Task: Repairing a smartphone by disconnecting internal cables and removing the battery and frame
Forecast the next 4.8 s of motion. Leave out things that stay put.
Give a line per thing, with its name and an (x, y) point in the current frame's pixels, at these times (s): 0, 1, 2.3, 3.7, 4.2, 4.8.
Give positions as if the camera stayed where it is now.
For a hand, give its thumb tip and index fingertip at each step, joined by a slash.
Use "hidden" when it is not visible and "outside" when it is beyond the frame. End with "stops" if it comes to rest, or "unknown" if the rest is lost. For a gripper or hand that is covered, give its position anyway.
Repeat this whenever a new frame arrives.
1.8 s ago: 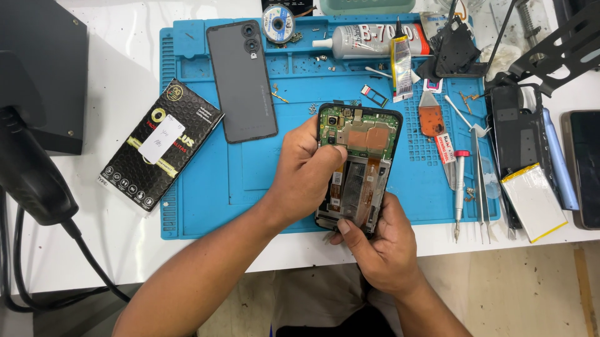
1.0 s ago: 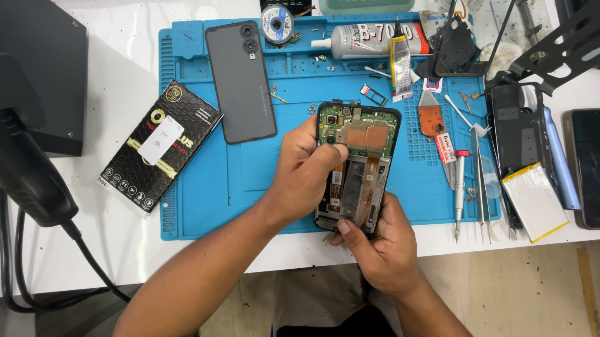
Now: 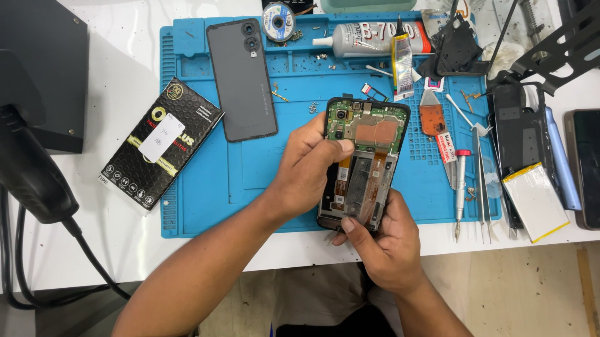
opened smartphone with exposed circuit board: (363, 166) (381, 161) (374, 160) (370, 158) (376, 155) (342, 131)
left hand: (348, 141)/(365, 128) (361, 211)/(380, 166) (352, 167)/(342, 174) (353, 147)/(367, 152) (357, 140)/(370, 148) (327, 122)/(344, 106)
right hand: (347, 220)/(359, 193) (360, 217)/(372, 187) (355, 217)/(368, 190) (353, 216)/(369, 188) (369, 212)/(371, 177) (372, 189)/(383, 173)

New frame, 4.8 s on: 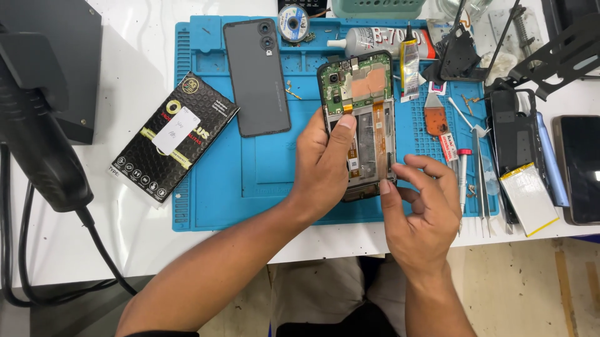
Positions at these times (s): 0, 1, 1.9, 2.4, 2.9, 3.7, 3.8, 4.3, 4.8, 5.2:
opened smartphone with exposed circuit board: (361, 126) (360, 127) (355, 130) (351, 129) (356, 132) (371, 131) (373, 131) (371, 132) stops
left hand: (348, 117)/(361, 103) (347, 119)/(362, 108) (342, 120)/(356, 117) (349, 111)/(359, 108) (356, 121)/(364, 116) (374, 164)/(388, 136) (371, 164)/(387, 131) (372, 162)/(391, 125) (374, 170)/(387, 130) (369, 149)/(380, 128)
right hand: (387, 182)/(397, 167) (371, 167)/(376, 172) (362, 176)/(358, 186) (357, 178)/(358, 187) (370, 179)/(367, 187) (391, 175)/(388, 185) (393, 174)/(390, 184) (403, 171)/(399, 179) (399, 172)/(395, 181) (391, 179)/(385, 186)

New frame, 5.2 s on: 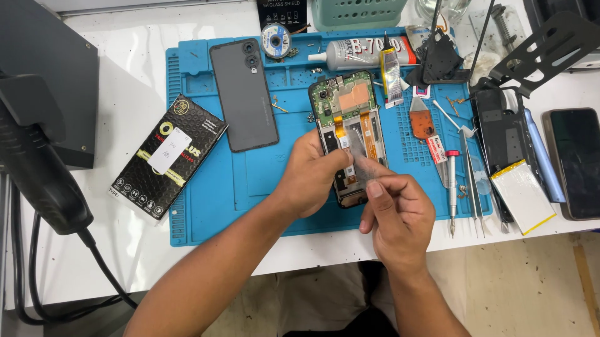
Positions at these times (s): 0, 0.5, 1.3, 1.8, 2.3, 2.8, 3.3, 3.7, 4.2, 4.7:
opened smartphone with exposed circuit board: (350, 139) (345, 141) (338, 143) (339, 144) (339, 144) (346, 148) stops
left hand: (353, 159)/(361, 137) (349, 142)/(350, 141) (333, 128)/(329, 145) (333, 131)/(333, 142) (332, 132)/(332, 141) (340, 137)/(342, 143) (348, 140)/(350, 142) (347, 140)/(346, 145) (350, 134)/(343, 127) (348, 135)/(347, 134)
right hand: (376, 186)/(371, 193) (359, 195)/(355, 198) (329, 198)/(327, 200) (349, 195)/(335, 194) (370, 168)/(400, 143) (351, 178)/(379, 129) (342, 178)/(364, 138) (339, 179)/(360, 143) (327, 189)/(360, 133) (349, 172)/(356, 139)

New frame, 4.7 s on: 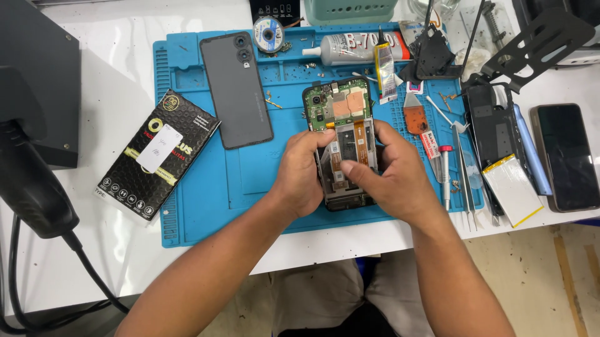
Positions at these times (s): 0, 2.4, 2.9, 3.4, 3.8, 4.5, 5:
opened smartphone with exposed circuit board: (344, 143) (381, 140) (330, 144) (347, 148) (336, 152) (314, 154) (316, 154)
right hand: (343, 167)/(350, 133) (396, 136)/(365, 128) (378, 141)/(362, 116) (374, 136)/(363, 123) (375, 141)/(366, 125) (371, 150)/(366, 124) (383, 155)/(370, 124)

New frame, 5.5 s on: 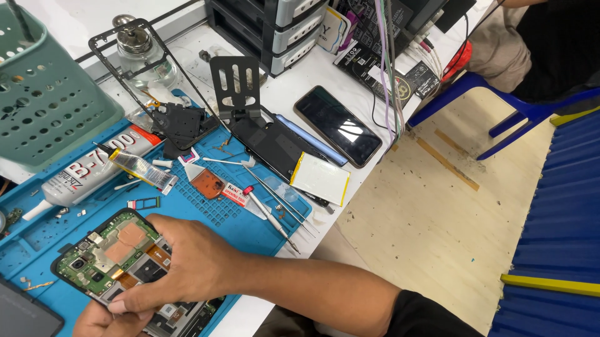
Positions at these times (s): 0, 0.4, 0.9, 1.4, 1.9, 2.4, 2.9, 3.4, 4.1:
opened smartphone with exposed circuit board: (137, 280) (136, 280) (131, 285) (130, 283) (139, 279) (105, 297) (101, 298) (101, 296) (91, 271)
left hand: (138, 305)/(141, 293) (131, 308)/(140, 286) (125, 304)/(120, 287) (121, 293)/(112, 267) (123, 289)/(127, 254) (97, 309)/(99, 282) (87, 304)/(90, 284) (74, 299)/(86, 280) (106, 285)/(73, 257)
right hand: (121, 302)/(126, 254) (118, 294)/(127, 253) (127, 292)/(121, 251) (131, 276)/(123, 249) (126, 264)/(115, 242) (107, 283)/(88, 270) (128, 287)/(90, 268) (134, 282)/(90, 268) (131, 279)/(108, 238)

